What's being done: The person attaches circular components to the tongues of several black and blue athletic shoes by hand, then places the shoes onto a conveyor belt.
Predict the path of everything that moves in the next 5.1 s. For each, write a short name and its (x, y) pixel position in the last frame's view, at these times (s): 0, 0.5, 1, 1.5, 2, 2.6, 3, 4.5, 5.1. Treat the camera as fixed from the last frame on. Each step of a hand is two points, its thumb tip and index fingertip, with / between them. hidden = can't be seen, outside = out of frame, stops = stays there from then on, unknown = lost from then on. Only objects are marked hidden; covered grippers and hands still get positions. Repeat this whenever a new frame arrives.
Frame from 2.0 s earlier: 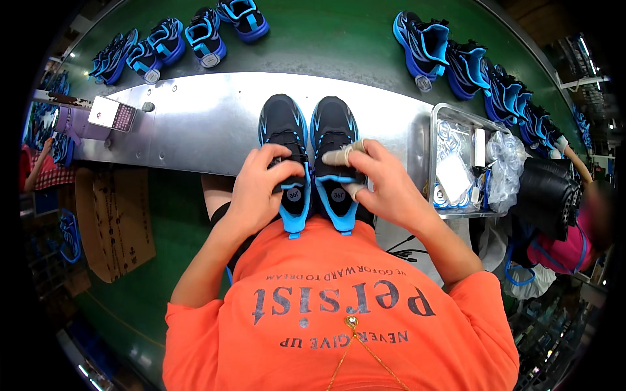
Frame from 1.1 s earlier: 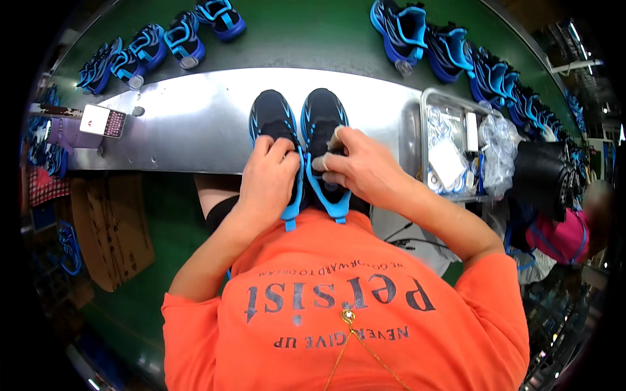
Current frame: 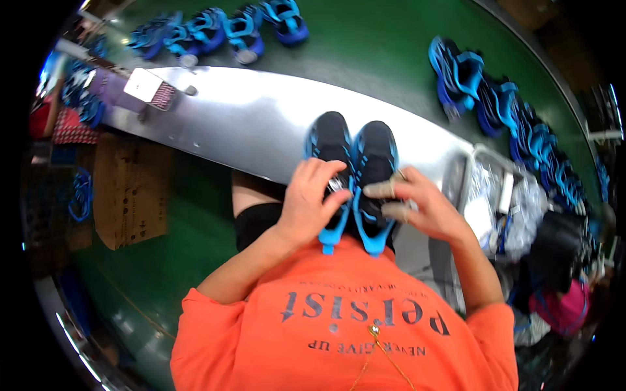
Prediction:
left hand: (343, 195)/(347, 166) (330, 192)/(341, 164) (332, 197)/(342, 166) (329, 192)/(336, 164) (327, 194)/(337, 165) (325, 194)/(335, 161) (343, 225)/(354, 213) (371, 205)/(377, 184) (360, 244)/(369, 227)
right hand: (383, 216)/(375, 188) (378, 211)/(373, 188) (374, 211)/(371, 185) (374, 213)/(370, 190) (376, 215)/(370, 185) (383, 189)/(375, 166) (388, 202)/(374, 175) (376, 216)/(376, 172) (372, 202)/(378, 186)

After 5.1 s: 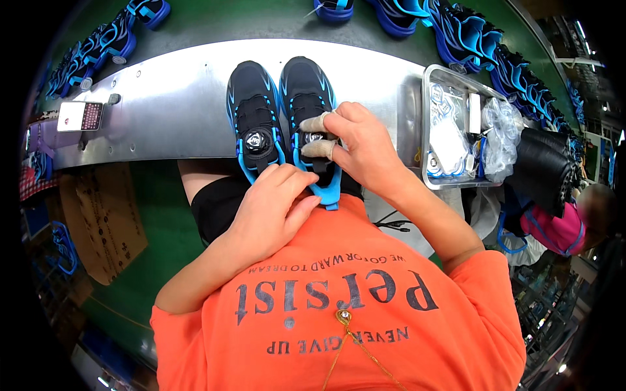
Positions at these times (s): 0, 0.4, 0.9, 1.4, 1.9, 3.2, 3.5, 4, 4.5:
black and blue athletic shoe: (255, 127) (257, 128) (183, 61) (171, 14) stops
black and blue athletic shoe: (310, 129) (310, 129) (237, 43) outside stops
black and blue athletic shoe: (334, 8) (334, 8) (334, 8) outside (275, 125) (285, 131) (293, 132) (292, 133) (298, 128)
black and blue athletic shoe: (399, 14) (399, 14) (399, 14) outside (333, 120) (350, 144) (373, 143) (365, 141) (376, 137)
left hand: (311, 202)/(316, 180) (308, 213)/(317, 180) (229, 70)/(220, 59) (334, 15)/outside (297, 201)/(293, 182) (320, 159)/(322, 137) (314, 143)/(307, 132) (315, 148)/(309, 131) (319, 143)/(314, 130)
right hand: (314, 150)/(316, 131) (313, 152)/(306, 129) (346, 102)/(340, 86) (391, 20)/(396, 2) (339, 197)/(342, 174) (359, 174)/(341, 161) (357, 150)/(341, 133) (350, 142)/(335, 127) (346, 157)/(337, 141)

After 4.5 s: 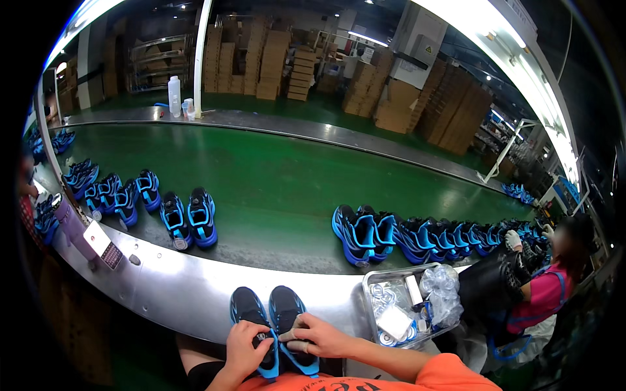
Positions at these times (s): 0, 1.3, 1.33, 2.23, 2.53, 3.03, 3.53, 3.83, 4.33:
left hand: (272, 343)/(267, 334) (295, 353)/(298, 347) (301, 359)/(306, 355) (304, 350)/(315, 349) (305, 351)/(316, 350) (301, 351)/(314, 351) stops
right hand: (292, 351)/(284, 341) (312, 347)/(298, 335) (311, 347)/(296, 336) (308, 342)/(298, 327) (305, 343)/(299, 331) (307, 347)/(299, 336) (303, 346)/(297, 332) (307, 347)/(293, 333) (300, 347)/(297, 333)

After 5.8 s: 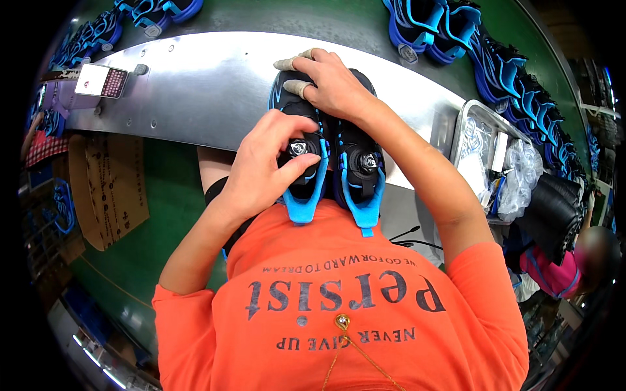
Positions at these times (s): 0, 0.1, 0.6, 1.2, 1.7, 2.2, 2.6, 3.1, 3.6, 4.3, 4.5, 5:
black and blue athletic shoe: (299, 145) (299, 146) (298, 146) (297, 145) (291, 145) (291, 133) (300, 129) outside outside stops
black and blue athletic shoe: (359, 152) (359, 152) (359, 152) (359, 152) (359, 152) (359, 152) (359, 148) outside outside stops
black and blue athletic shoe: (412, 24) (412, 24) (412, 24) (412, 24) (412, 24) (412, 24) (412, 24) (412, 24) (364, 52) (327, 159) (328, 158) (319, 159)
black and blue athletic shoe: (453, 33) (453, 33) (453, 33) (453, 33) (453, 33) (453, 33) (453, 33) (453, 33) (426, 65) (396, 158) (397, 167) (391, 166)
left hand: (299, 160)/(313, 120) (304, 171)/(313, 132) (297, 172)/(316, 135) (313, 171)/(294, 141) (296, 169)/(302, 143) (338, 213)/(344, 188) (350, 199)/(340, 191) outside (346, 111)/(343, 96) (316, 158)/(338, 137) (307, 166)/(332, 151) (319, 177)/(335, 155)
right hand: (290, 87)/(279, 65) (289, 87)/(279, 66) (288, 88)/(280, 69) (292, 84)/(280, 65) (290, 94)/(284, 79) (296, 157)/(282, 137) (355, 174)/(345, 150) (428, 69)/(435, 40) (411, 104)/(410, 95) (386, 129)/(385, 106) (387, 159)/(383, 129) (372, 184)/(363, 151)

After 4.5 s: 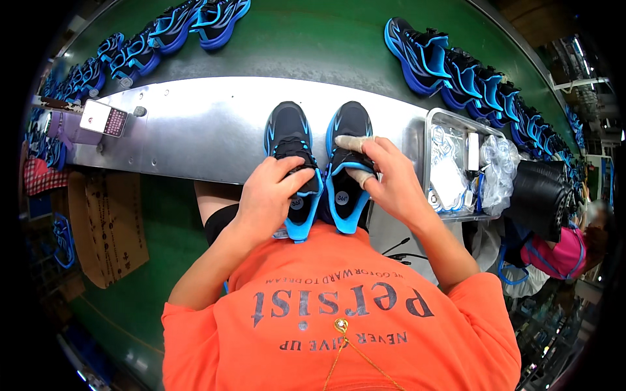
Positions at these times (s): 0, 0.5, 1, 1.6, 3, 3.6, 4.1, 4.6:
black and blue athletic shoe: (294, 168) (289, 170) (279, 177) (281, 175) (305, 177) stops
black and blue athletic shoe: (349, 166) (348, 168) (341, 174) (344, 173) (359, 175) (354, 172) stops
left hand: (287, 188)/(307, 172) (299, 198)/(310, 176) (305, 191)/(308, 179) (310, 183)/(310, 168) (298, 186)/(306, 158) (295, 185)/(301, 160) stops
right hand: (356, 172)/(347, 146) (348, 198)/(334, 168) (346, 217)/(331, 186) (360, 191)/(346, 174) (361, 198)/(353, 177) (356, 192)/(352, 172) (350, 196)/(349, 174) (350, 194)/(352, 171)

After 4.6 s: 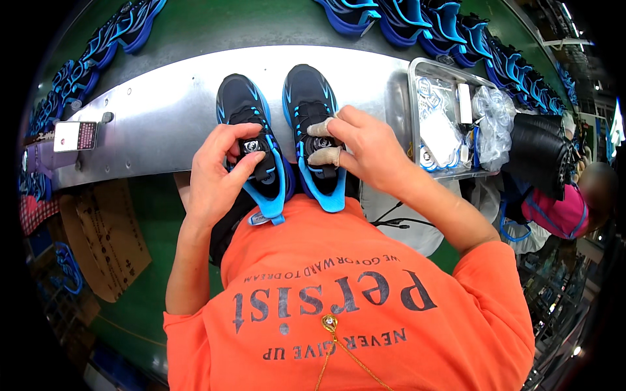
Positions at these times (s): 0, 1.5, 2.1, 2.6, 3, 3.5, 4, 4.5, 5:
left hand: (254, 158)/(256, 132) (246, 177)/(266, 173) (260, 150)/(243, 148) (254, 151)/(246, 133) (244, 182)/(263, 179) (240, 173)/(261, 170) (318, 166)/(333, 169) (335, 150)/(306, 136) (312, 153)/(303, 134)
right hand: (320, 160)/(318, 134) (250, 166)/(238, 147) (261, 169)/(240, 126) (263, 170)/(243, 129) (256, 163)/(231, 148) (268, 161)/(235, 142) (328, 157)/(302, 130) (314, 172)/(307, 107) (327, 174)/(307, 115)

